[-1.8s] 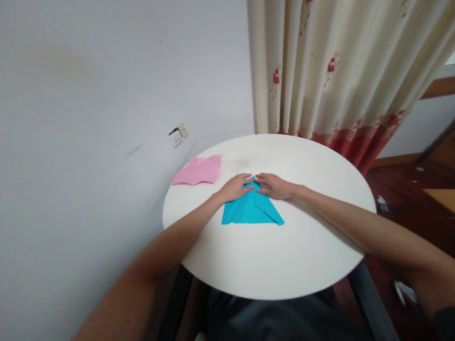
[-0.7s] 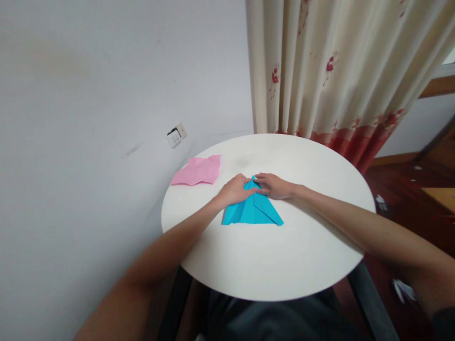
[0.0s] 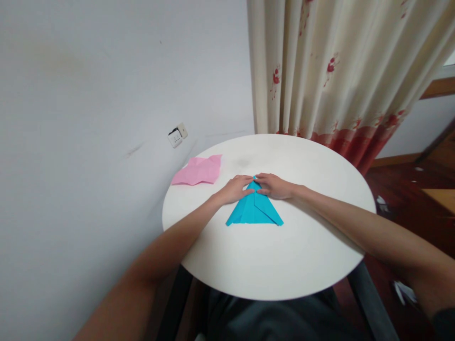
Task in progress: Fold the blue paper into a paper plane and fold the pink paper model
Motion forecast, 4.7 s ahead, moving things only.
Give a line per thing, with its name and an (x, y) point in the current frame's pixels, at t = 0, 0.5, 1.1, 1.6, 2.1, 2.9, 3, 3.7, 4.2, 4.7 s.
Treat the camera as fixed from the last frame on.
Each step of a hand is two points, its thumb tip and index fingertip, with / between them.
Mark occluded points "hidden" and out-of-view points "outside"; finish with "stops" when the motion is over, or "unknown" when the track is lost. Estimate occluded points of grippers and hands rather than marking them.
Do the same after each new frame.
left hand: (254, 190)/(257, 181) (253, 202)/(258, 179) (255, 197)/(257, 179) (255, 189)/(256, 177) (252, 206)/(253, 178) (254, 193)/(257, 178) (254, 197)/(257, 179) (251, 209)/(256, 178) unknown

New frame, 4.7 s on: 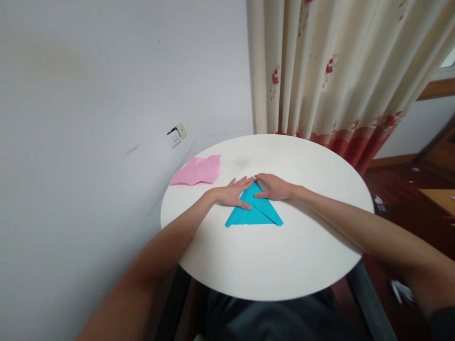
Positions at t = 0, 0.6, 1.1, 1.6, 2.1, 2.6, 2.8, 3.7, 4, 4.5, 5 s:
blue paper (folded into a plane): (255, 207) (256, 207) (258, 208) (262, 207) (275, 202) (280, 198) (278, 198) (279, 177) stops
left hand: (251, 209)/(257, 179) (250, 209)/(257, 182) (256, 210)/(260, 181) (260, 201)/(263, 185) (261, 200)/(266, 191) (260, 193)/(262, 185) (258, 189)/(259, 185) (257, 192)/(257, 178) stops
right hand: (255, 197)/(251, 181) (258, 175)/(258, 176) (263, 173)/(263, 176) (261, 189)/(261, 183) (267, 186)/(263, 180) (269, 187)/(263, 185) (269, 187)/(262, 187) (256, 189)/(254, 178) stops

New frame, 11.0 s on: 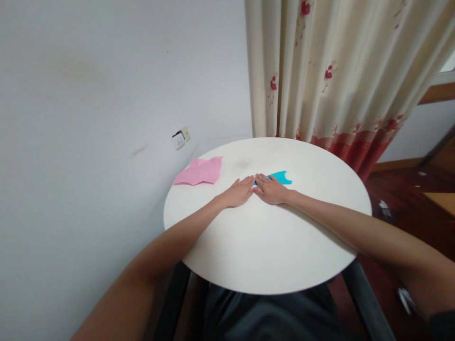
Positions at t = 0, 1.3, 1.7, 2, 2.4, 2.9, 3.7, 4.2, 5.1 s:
blue paper (folded into a plane): (277, 177) (275, 176) (265, 179) (276, 177) (276, 177) (281, 179) (286, 178) (286, 177) (254, 159)
left hand: (253, 189)/(257, 180) (255, 191)/(258, 181) (255, 191)/(258, 181) (256, 190)/(259, 180) (254, 189)/(257, 182) (252, 187)/(255, 187) (253, 184)/(254, 187) (253, 183)/(253, 187) (238, 169)/(240, 175)
right hand: (254, 189)/(253, 178) (257, 186)/(262, 175) (260, 181)/(269, 168) (256, 187)/(253, 179) (258, 186)/(255, 184) (258, 186)/(256, 187) (258, 182)/(258, 185) (260, 181)/(258, 184) (284, 151)/(281, 156)

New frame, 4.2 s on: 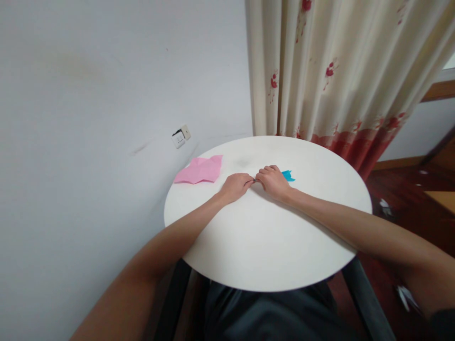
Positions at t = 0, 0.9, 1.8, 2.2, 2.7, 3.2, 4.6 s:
blue paper (folded into a plane): (286, 175) (254, 158) (264, 164) (264, 159) (277, 154) (275, 156) (269, 162)
left hand: (253, 182)/(253, 186) (239, 168)/(241, 173) (257, 175)/(258, 181) (255, 173)/(255, 181) (257, 174)/(257, 181) (253, 169)/(253, 178) (261, 178)/(259, 183)
right hand: (260, 180)/(258, 183) (284, 149)/(281, 154) (269, 157)/(274, 163) (272, 153)/(270, 163) (264, 161)/(270, 166) (266, 162)/(272, 167) (253, 172)/(260, 176)

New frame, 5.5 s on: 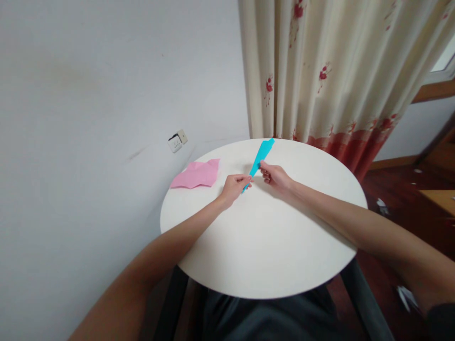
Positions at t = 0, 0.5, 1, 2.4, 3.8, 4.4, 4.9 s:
blue paper (folded into a plane): (259, 159) (275, 151) (257, 170) (254, 179) hidden (307, 154) (307, 154)
left hand: (254, 176)/(253, 182) (256, 180)/(255, 187) (258, 184)/(257, 180) (244, 184)/(246, 179) (243, 181)/(245, 176) (244, 183)/(247, 180) (248, 185)/(251, 186)
right hand: (262, 161)/(263, 171) (266, 159)/(273, 166) (252, 177)/(259, 185) (261, 184)/(261, 186) unknown

